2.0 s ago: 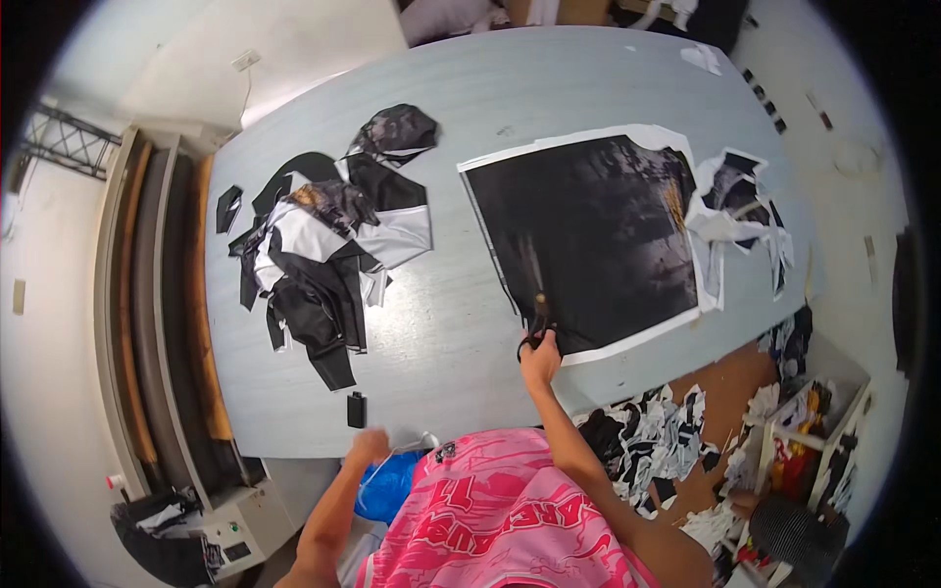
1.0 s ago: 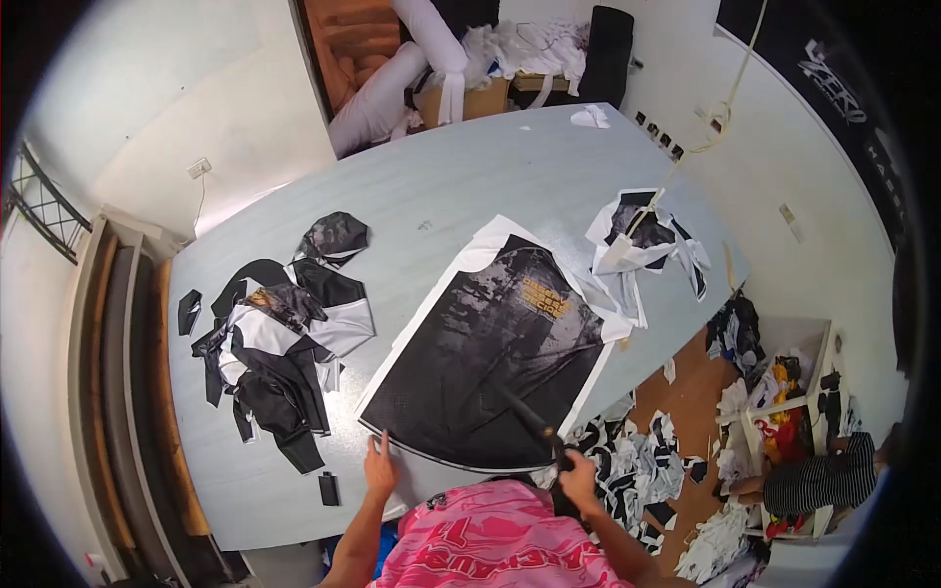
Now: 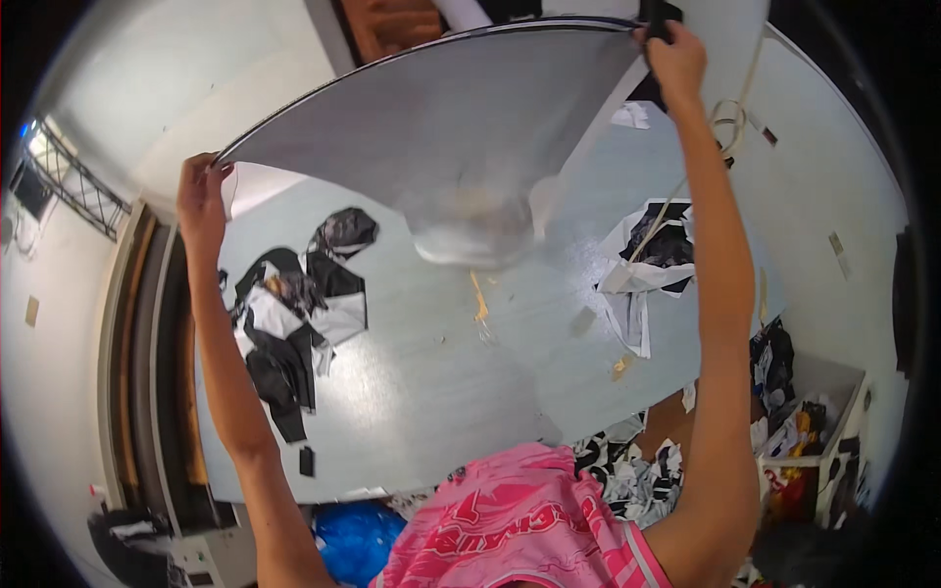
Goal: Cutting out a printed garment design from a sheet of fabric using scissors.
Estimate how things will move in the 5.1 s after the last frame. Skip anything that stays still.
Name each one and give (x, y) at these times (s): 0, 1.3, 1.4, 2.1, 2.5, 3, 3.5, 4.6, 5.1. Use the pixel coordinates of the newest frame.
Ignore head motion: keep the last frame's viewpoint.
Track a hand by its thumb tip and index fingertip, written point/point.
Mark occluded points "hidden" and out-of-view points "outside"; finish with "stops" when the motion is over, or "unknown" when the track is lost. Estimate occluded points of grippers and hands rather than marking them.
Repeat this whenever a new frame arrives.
large black scissors: (656, 18) (605, 382) (590, 431) (513, 505) (480, 499) (475, 497) (478, 499) (470, 483) (461, 472)
black printed shirt panel with white border: (448, 132) (494, 318) (491, 329) (486, 348) (482, 355) (482, 361) (490, 367) (483, 361) (511, 314)
left hand: (214, 167)/(216, 158) (459, 454)/(460, 453) (460, 462)/(460, 462) (451, 472)/(449, 474) (448, 467)/(454, 474) (452, 467)/(454, 471) (452, 468)/(447, 468) (452, 465)/(437, 440) (450, 467)/(436, 441)
right hand: (649, 35)/(649, 26) (614, 413)/(616, 404) (594, 462)/(597, 458) (514, 529)/(523, 534) (478, 520)/(490, 530) (474, 522)/(487, 530) (476, 524)/(491, 535) (466, 506)/(483, 516) (457, 492)/(473, 504)

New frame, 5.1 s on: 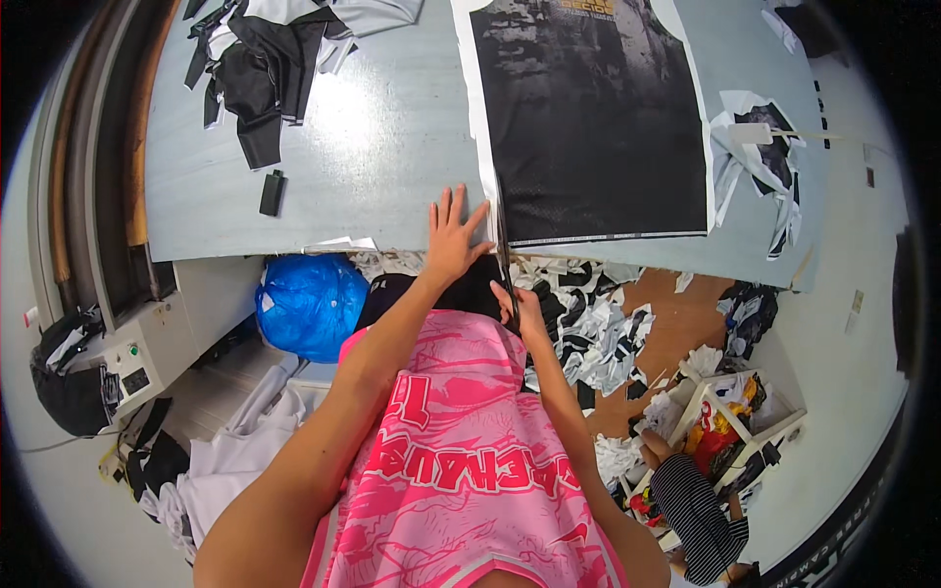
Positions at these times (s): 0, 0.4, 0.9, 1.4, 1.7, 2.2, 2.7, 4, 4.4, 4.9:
large black scissors: (504, 257) (503, 247) (501, 211) (496, 169) (497, 165) (491, 128) (495, 100) (543, 189) (599, 182) (681, 228)
right hand: (491, 285)/(504, 307) (490, 273)/(504, 295) (488, 240)/(501, 261) (482, 198)/(494, 222) (481, 189)/(493, 215) (472, 151)/(492, 175) (471, 117)/(494, 138) (529, 237)/(543, 249) (570, 209)/(582, 218) (653, 234)/(661, 245)

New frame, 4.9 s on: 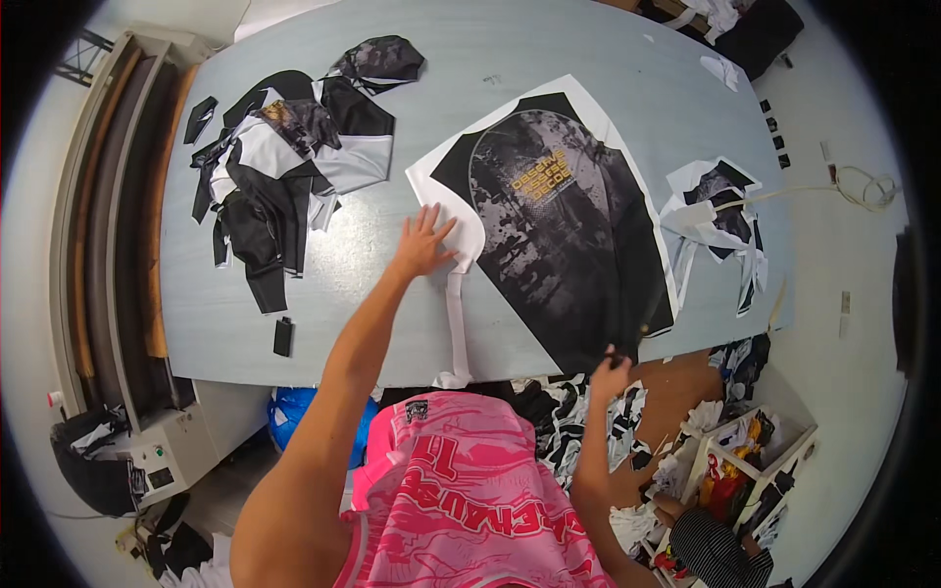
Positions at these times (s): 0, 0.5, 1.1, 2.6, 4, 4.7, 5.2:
large black scissors: (635, 335) (616, 343) (525, 386) (447, 370) (468, 361) (485, 340) (485, 322)
black printed shirt panel with white border: (562, 235) (556, 242) (545, 249) (537, 243) stops
left hand: (453, 253)/(455, 217) (404, 317)/(394, 289) (374, 255)/(365, 251) (433, 315)/(409, 283) (447, 311)/(408, 272) stops
right hand: (610, 347)/(619, 353) (592, 359)/(597, 366) (500, 417)/(504, 415) (432, 394)/(432, 409) (459, 389)/(469, 405) (490, 372)/(506, 384) (496, 352)/(513, 360)

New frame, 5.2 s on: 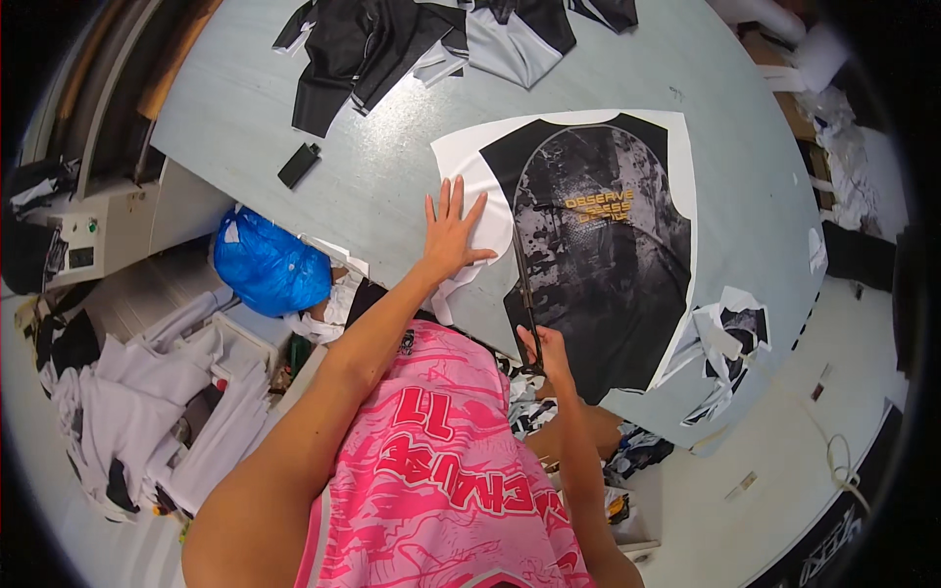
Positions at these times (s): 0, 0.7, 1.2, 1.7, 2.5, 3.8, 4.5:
large black scissors: (526, 294) (531, 271) (526, 243) (521, 227) (501, 185) (707, 280) (618, 333)
black printed shirt panel with white border: (600, 250) (600, 250) (600, 250) (600, 250) (600, 250) (572, 257) (602, 254)
right hand: (518, 330)/(527, 347) (526, 310)/(539, 325) (525, 280)/(540, 297) (522, 268)/(544, 284) (499, 230)/(523, 247) (684, 284)/(693, 299) (590, 349)/(597, 362)

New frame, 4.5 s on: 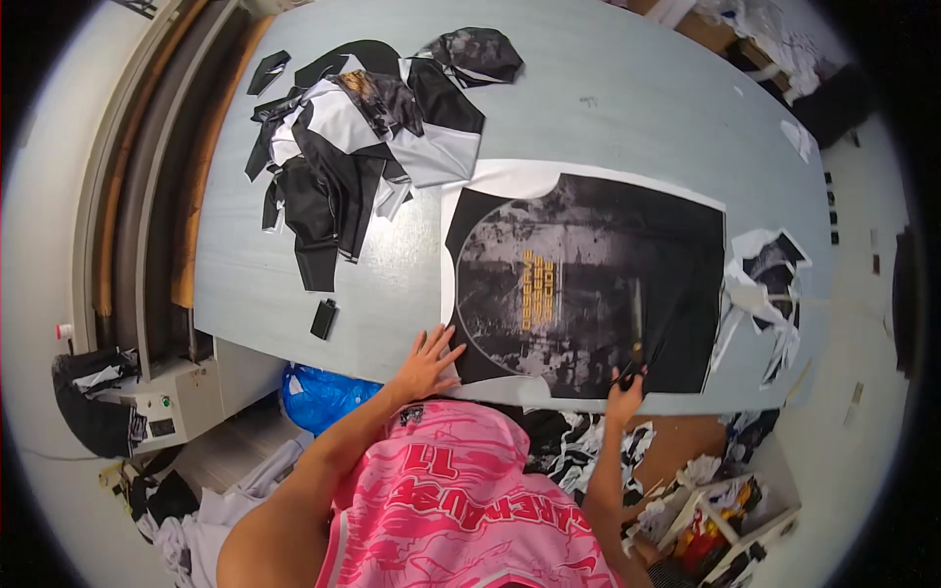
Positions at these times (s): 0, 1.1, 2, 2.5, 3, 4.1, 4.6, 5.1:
large black scissors: (637, 345) (461, 438) (459, 431) (452, 421) (442, 397) (414, 377) (416, 374) (425, 373)
black printed shirt panel with white border: (588, 287) (545, 327) (532, 322) (532, 322) (532, 322) (540, 301) (550, 293) (553, 294)
left hand: (457, 382)/(465, 345) (410, 416)/(432, 396) (407, 414)/(432, 397) (402, 418)/(427, 399) (402, 414)/(427, 397) (430, 331)/(431, 336) stops
right hand: (616, 371)/(629, 379) (459, 472)/(468, 482) (449, 458)/(461, 471) (441, 444)/(453, 458) (430, 422)/(445, 440) (394, 392)/(391, 409) (393, 388)/(396, 407) (404, 394)/(409, 413)

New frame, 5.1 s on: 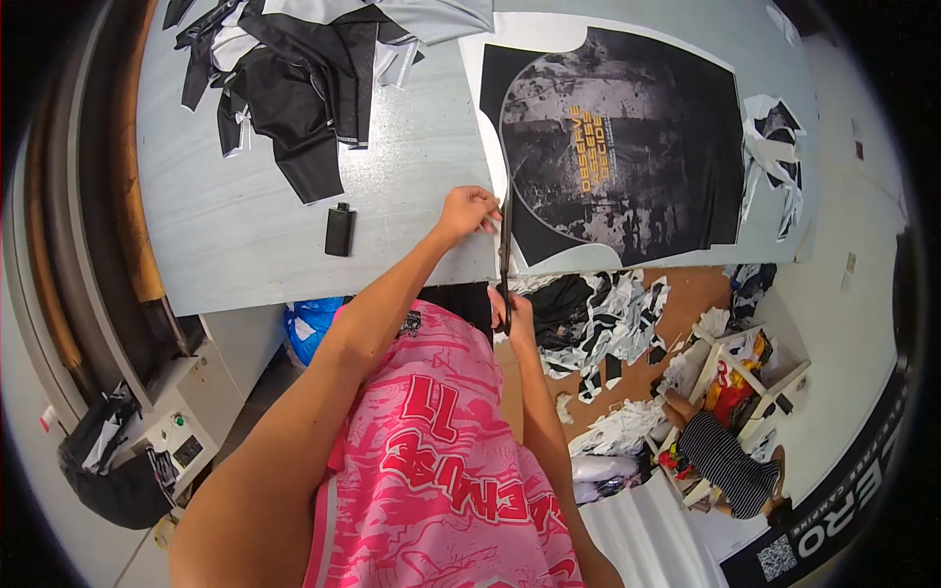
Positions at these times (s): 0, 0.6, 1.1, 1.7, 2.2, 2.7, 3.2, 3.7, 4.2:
large black scissors: (506, 257) (516, 248) (521, 231) (530, 209) (540, 183) (533, 163) (494, 169) (479, 161) (470, 158)
black printed shirt panel with white border: (625, 147) (623, 142) (620, 135) (620, 135) (620, 135) (620, 135) (627, 126) (622, 122) (617, 123)
left hand: (496, 200)/(497, 205) (494, 199)/(494, 203) (486, 184)/(494, 158) (484, 184)/(491, 157) (476, 184)/(483, 156) (471, 183)/(479, 156) (472, 92)/(466, 97) (476, 89)/(477, 93) (468, 95)/(471, 99)
right hand: (488, 289)/(497, 310) (504, 279)/(514, 298) (510, 267)/(521, 285) (525, 241)/(541, 260) (545, 220)/(570, 236) (546, 204)/(577, 216) (481, 203)/(486, 229) (460, 190)/(473, 213) (448, 186)/(462, 213)

